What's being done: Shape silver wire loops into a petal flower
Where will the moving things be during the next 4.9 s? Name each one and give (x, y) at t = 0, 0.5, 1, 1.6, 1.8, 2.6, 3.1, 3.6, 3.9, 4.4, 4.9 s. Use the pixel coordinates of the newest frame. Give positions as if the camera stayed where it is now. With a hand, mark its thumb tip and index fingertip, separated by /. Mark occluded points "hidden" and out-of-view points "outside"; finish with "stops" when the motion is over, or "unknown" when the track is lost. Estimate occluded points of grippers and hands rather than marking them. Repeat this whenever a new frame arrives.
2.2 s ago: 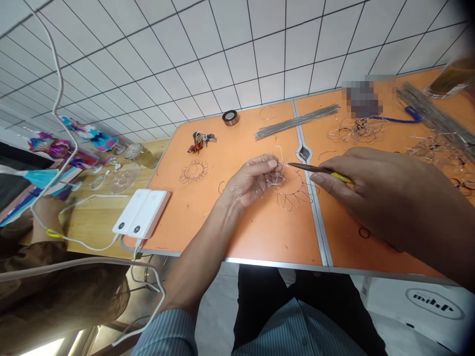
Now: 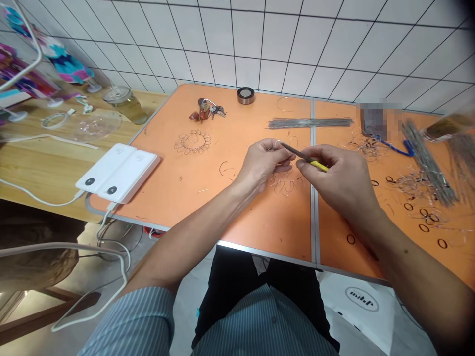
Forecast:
yellow-handled needle-nose pliers: (306, 158) (308, 155) (310, 153) (309, 153) (309, 154) (312, 148) (307, 147) (305, 149) (307, 144) (331, 138) (333, 151)
silver wire petal flower in progress: (284, 176) (285, 173) (288, 172) (287, 168) (287, 168) (290, 171) (293, 172) (291, 173) (294, 175) (298, 176) (301, 177)
left hand: (297, 150)/(283, 152) (299, 148)/(289, 154) (303, 146)/(290, 150) (306, 147)/(291, 150) (305, 148)/(293, 149) (299, 155)/(297, 150) (300, 154)/(296, 147) (298, 154)/(294, 147) (299, 156)/(292, 150) stops
right hand: (302, 164)/(295, 161) (306, 163)/(294, 158) (306, 161)/(297, 161) (308, 165)/(301, 164) (312, 167)/(305, 166) (309, 161)/(305, 162) (306, 160)/(301, 160) (309, 164)/(304, 164) (307, 157)/(308, 160) (320, 145)/(313, 150) (346, 139)/(338, 155)

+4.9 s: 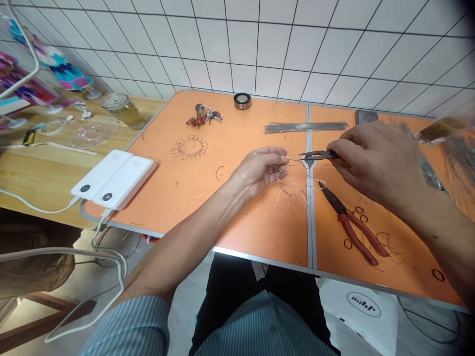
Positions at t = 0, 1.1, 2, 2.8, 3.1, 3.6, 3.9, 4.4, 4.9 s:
yellow-handled needle-nose pliers: (327, 155) (315, 158) (317, 162) (318, 163) stops
silver wire petal flower in progress: (295, 182) (291, 191) (294, 194) (292, 196) (292, 197) (292, 199) (292, 203) (294, 205) (298, 205)
left hand: (290, 160)/(284, 154) (290, 163)/(287, 157) (291, 168)/(292, 161) (291, 168)/(292, 162) (293, 170)/(292, 164) (294, 170)/(293, 164) (294, 173)/(294, 167) stops
right hand: (339, 144)/(332, 160) (324, 143)/(325, 153) (328, 143)/(330, 157) (320, 150)/(329, 160) stops

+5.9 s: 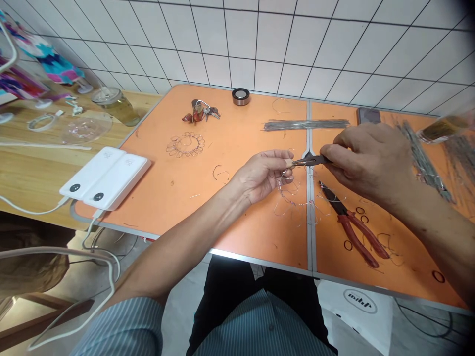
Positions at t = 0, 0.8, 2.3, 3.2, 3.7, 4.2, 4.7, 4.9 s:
yellow-handled needle-nose pliers: (318, 160) (318, 156) (318, 155) (318, 158) (342, 149) (317, 153) (311, 159) (316, 157)
silver wire petal flower in progress: (295, 191) (297, 187) (296, 190) (296, 188) (291, 180) (291, 175) stops
left hand: (295, 163)/(291, 156) (297, 159)/(289, 154) (293, 159)/(287, 153) (294, 160)/(288, 157) (293, 156)/(285, 153) (300, 155)/(285, 151) (299, 156)/(286, 152) (294, 153)/(283, 150)
right hand: (327, 145)/(331, 159) (332, 140)/(331, 156) (329, 141)/(332, 155) (322, 149)/(326, 161) (336, 143)/(327, 149) (307, 159)/(314, 171) (308, 164)/(315, 174) (309, 159)/(310, 166)

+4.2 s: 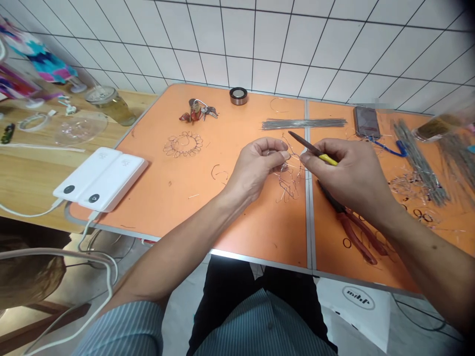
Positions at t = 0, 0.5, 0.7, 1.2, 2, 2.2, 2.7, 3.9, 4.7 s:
yellow-handled needle-nose pliers: (315, 151) (310, 157) (315, 156) (347, 181) hidden hidden hidden hidden (383, 196)
silver wire petal flower in progress: (289, 174) (288, 174) (287, 173) (286, 168) (295, 168) (295, 168) (295, 168) (293, 157) (298, 162)
left hand: (298, 154)/(284, 150) (298, 154)/(285, 151) (292, 151)/(281, 149) (279, 146)/(271, 143) (285, 146)/(277, 147) (288, 149)/(279, 155) (296, 142)/(283, 157) (292, 152)/(287, 156) (293, 157)/(292, 157)
right hand: (305, 158)/(313, 169) (307, 163)/(314, 173) (307, 158)/(309, 165) (341, 185)/(347, 183) (315, 166)/(317, 157) (316, 164)/(318, 157) (315, 163)/(317, 157) (334, 158)/(329, 142) (307, 172)/(305, 168)

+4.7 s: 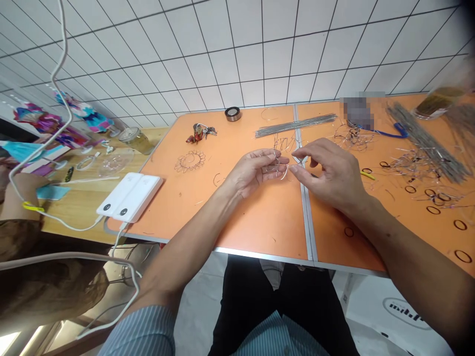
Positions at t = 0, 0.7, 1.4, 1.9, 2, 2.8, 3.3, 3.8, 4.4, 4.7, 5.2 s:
silver wire petal flower in progress: (283, 158) (283, 160) (283, 163) (291, 184) (292, 183) (291, 177) (286, 174) (287, 171) stops
left hand: (279, 154)/(278, 155) (283, 157)/(280, 156) (283, 154)/(281, 157) (294, 164)/(290, 175) (293, 162)/(290, 172) (286, 162)/(286, 161) (282, 160)/(280, 158) (282, 161)/(278, 157) (282, 162)/(280, 159) stops
right hand: (292, 165)/(290, 162) (294, 160)/(295, 166) (308, 149)/(303, 151) (296, 157)/(296, 162) (299, 155)/(299, 161) (303, 154)/(302, 159) (305, 157)/(304, 157) (315, 151)/(307, 157) (303, 153)/(306, 151) stops

